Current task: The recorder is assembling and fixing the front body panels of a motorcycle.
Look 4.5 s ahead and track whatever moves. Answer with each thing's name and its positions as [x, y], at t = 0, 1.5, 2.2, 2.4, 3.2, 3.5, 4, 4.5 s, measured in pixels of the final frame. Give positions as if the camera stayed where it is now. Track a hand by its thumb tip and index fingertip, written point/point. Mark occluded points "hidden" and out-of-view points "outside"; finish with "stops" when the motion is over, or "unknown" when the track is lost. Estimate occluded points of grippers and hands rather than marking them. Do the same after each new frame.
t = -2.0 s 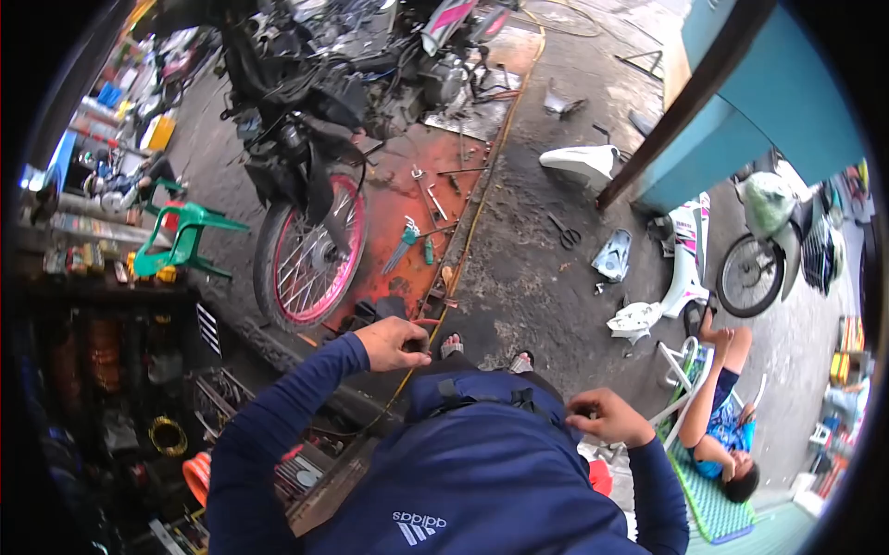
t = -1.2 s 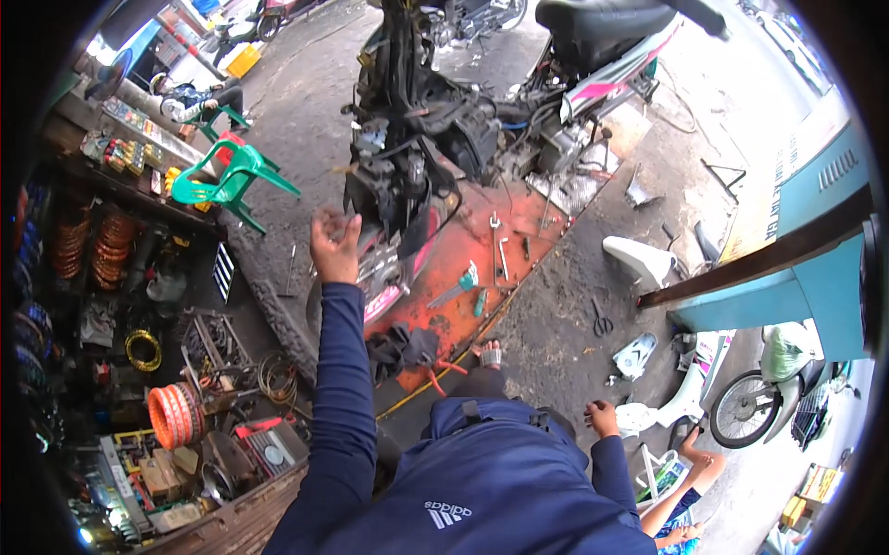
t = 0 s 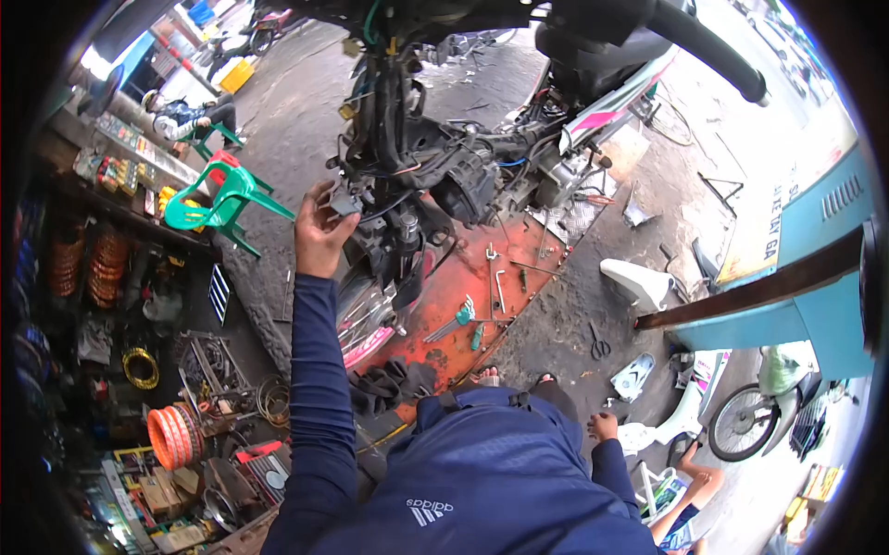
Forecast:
white plastic front fender: [639, 282] [639, 282] [639, 282] [639, 282] [623, 306] [623, 343] [561, 468] [414, 451]
left hand: [360, 212]/[338, 178] [522, 452]/[518, 448] [553, 380]/[550, 373] [605, 273]/[608, 262] [620, 275]/[622, 273] [607, 343]/[612, 341] [534, 464]/[528, 470] [321, 477]/[324, 471]
right hand: [593, 414]/[592, 416] [596, 494]/[593, 497] [593, 485]/[586, 490] [516, 463]/[503, 468] [545, 441]/[542, 445] [567, 500]/[561, 502] [615, 463]/[613, 466] [473, 455]/[483, 467]

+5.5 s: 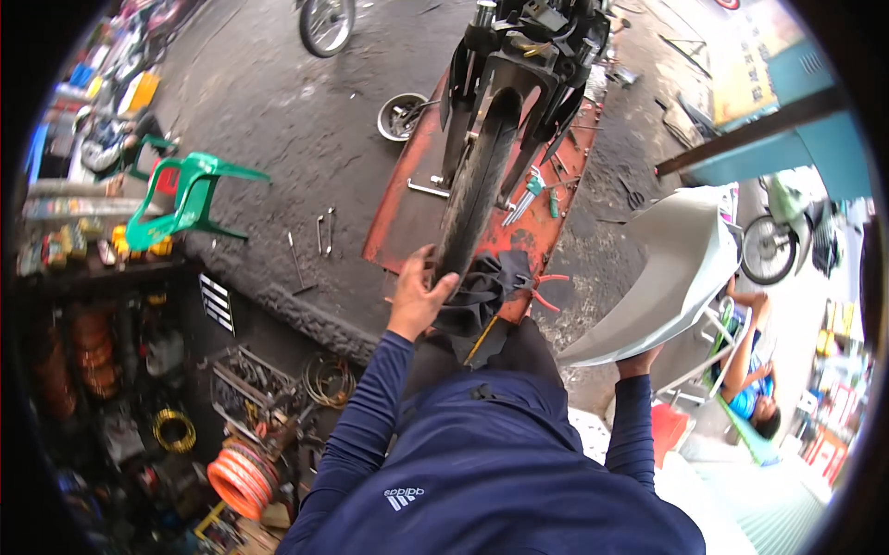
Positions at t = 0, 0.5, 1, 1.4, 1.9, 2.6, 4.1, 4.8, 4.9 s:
white plastic front fender: [670, 277] [597, 292] [528, 234] [502, 248] [503, 238] [532, 247] [560, 266] [555, 258] [553, 255]
small gray wired electrical module: hidden hidden hidden hidden [550, 8] outside outside outside outside
motorcycle front wheel with pink rim and fork: [475, 194] [486, 179] [532, 141] stops
left hand: [450, 276]/[433, 249] [453, 283]/[445, 244] [433, 206]/[435, 186] [517, 41]/[530, 10] [544, 9]/outside outside [556, 5]/outside [542, 63]/[547, 36] [540, 37]/[547, 24]
right hand: [661, 324]/[643, 305] [599, 338]/[590, 318] [565, 270]/[544, 254] [522, 293]/[514, 271] [528, 302]/[517, 277] [559, 294]/[541, 274] [573, 309]/[556, 290] stops

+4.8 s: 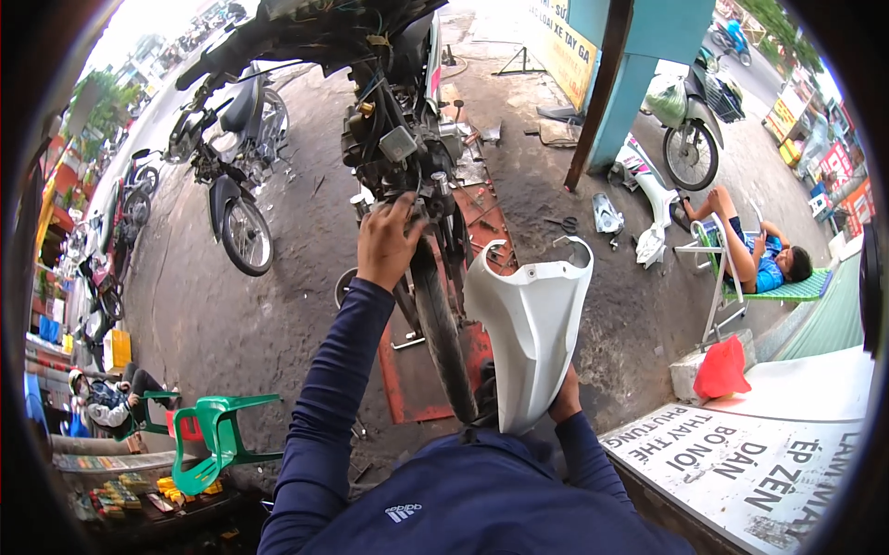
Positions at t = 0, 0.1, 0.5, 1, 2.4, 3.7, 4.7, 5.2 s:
white plastic front fender: [531, 330] [528, 329] [523, 332] [518, 336] [549, 331] [497, 318] [448, 333] [436, 297]
small gray wired electrical module: [397, 144] [397, 144] [397, 144] hidden [368, 144] [383, 179] hidden hidden
left hand: [418, 217]/[408, 194] [404, 200]/[402, 187] [368, 170]/[368, 154] [371, 170]/[370, 158] [385, 145]/[367, 128] [381, 194]/[376, 152] [381, 316]/[382, 303] [376, 274]/[359, 253]
right hand: [565, 353]/[543, 350] [566, 352]/[544, 349] [563, 358]/[541, 354] [562, 359]/[540, 356] [582, 359]/[562, 354] [549, 346]/[523, 348] [497, 354]/[477, 364] [491, 316]/[471, 331]

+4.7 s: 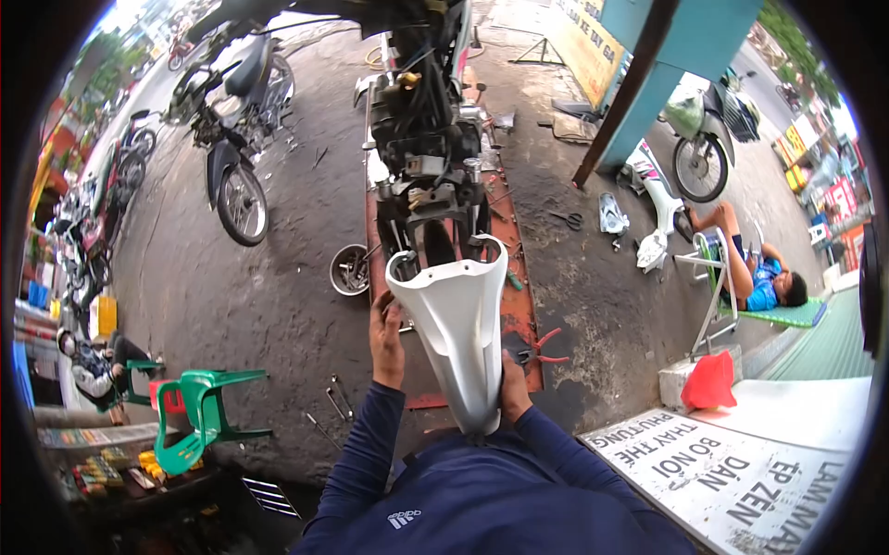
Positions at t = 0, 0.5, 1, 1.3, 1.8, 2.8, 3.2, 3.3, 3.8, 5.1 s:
white plastic front fender: [458, 326] [453, 290] [442, 275] [454, 306] [505, 384] [458, 281] [461, 260] [462, 257] [446, 268] [400, 246]
left hand: [392, 305]/[392, 290] [393, 262]/[373, 236] [369, 238]/[363, 209] [351, 274]/[362, 252] [411, 223]/[405, 200] [370, 257]/[373, 232] [384, 231]/[374, 196] [384, 233]/[372, 196] [396, 262]/[365, 222] [325, 245]/[334, 229]
right hand: [505, 350]/[482, 359] [508, 314]/[484, 327] [502, 306]/[478, 324] [516, 328]/[486, 335] [554, 364]/[525, 363] [513, 299]/[490, 295] [517, 285]/[497, 272] [521, 288]/[502, 275] [501, 292]/[479, 283] [481, 230]/[483, 216]

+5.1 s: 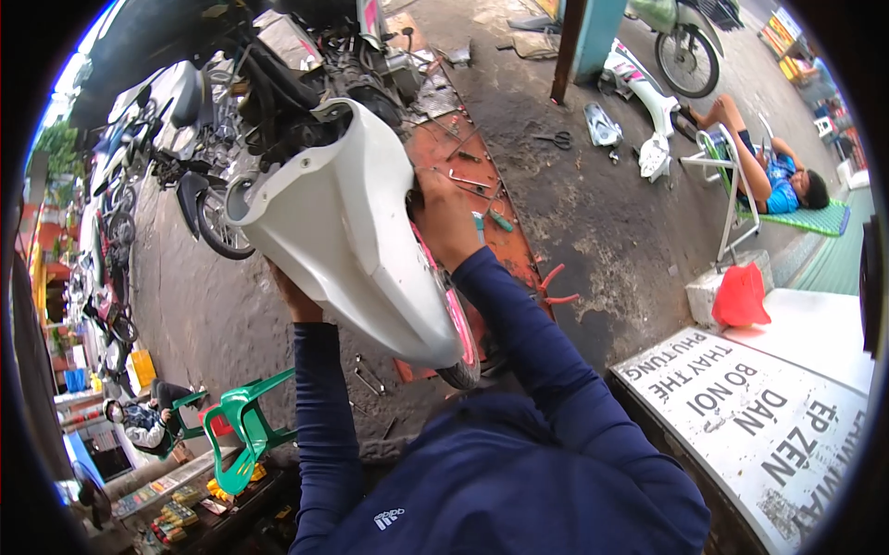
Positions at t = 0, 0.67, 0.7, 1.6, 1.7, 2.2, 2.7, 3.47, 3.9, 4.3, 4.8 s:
white plastic front fender: [347, 236] [375, 238] [368, 236] [354, 239] [354, 235] [374, 283] [360, 269] [365, 262] [363, 264] [368, 257] [344, 221]
left hand: [281, 255]/[288, 235] [319, 232]/[306, 213] [311, 232]/[310, 212] [456, 314]/[358, 339] [455, 316]/[357, 339] [473, 340]/[388, 380] [476, 346]/[391, 379] [471, 342]/[396, 373] [473, 338]/[398, 368] [472, 337]/[396, 364] [381, 273]/[313, 301]
right hand: [423, 197]/[421, 179] [439, 185]/[432, 166] [438, 185]/[431, 165] [426, 193]/[417, 173] [431, 188]/[415, 167] [437, 182]/[412, 159] [403, 165]/[352, 141] [378, 147]/[368, 146] [364, 153]/[380, 138] [382, 155]/[390, 137] [378, 150]/[342, 158]

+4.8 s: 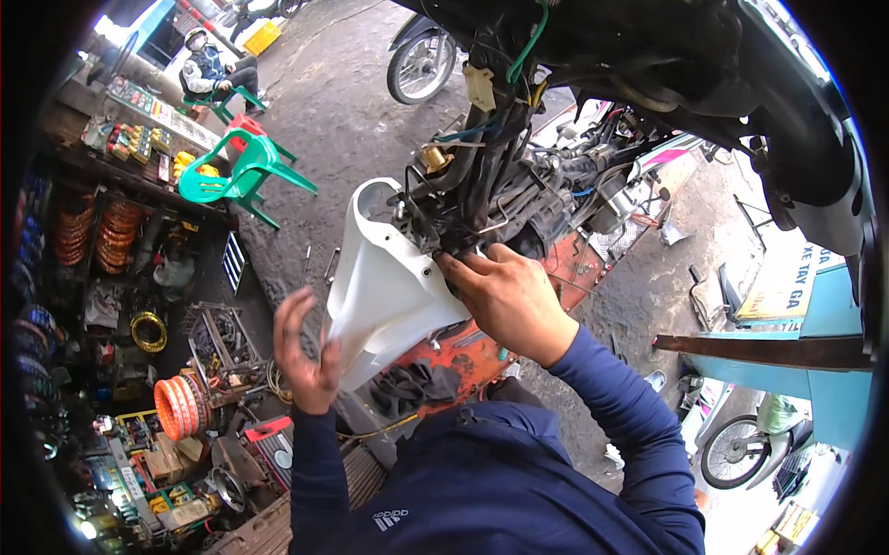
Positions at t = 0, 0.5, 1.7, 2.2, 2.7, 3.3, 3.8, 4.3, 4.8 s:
white plastic front fender: [386, 294] [381, 315] [390, 308] [390, 315] [396, 323] [404, 330] [396, 330] stops
small gray wired electrical module: hidden hidden [426, 249] [429, 243] [425, 239] [393, 235] [390, 229] [390, 228] [397, 234]
left hand: [361, 341]/[316, 291] [407, 241]/[391, 226] [408, 246]/[393, 238] [434, 259]/[405, 227] [429, 261]/[391, 236] [411, 243]/[387, 214] [409, 245]/[386, 206] [408, 250]/[392, 200] [408, 253]/[397, 204]
right hand: [469, 287]/[447, 256] [460, 294]/[442, 260] [455, 303]/[450, 286] [456, 303]/[451, 290] [451, 307]/[445, 292] [449, 316]/[442, 295] [447, 318]/[437, 296] stops

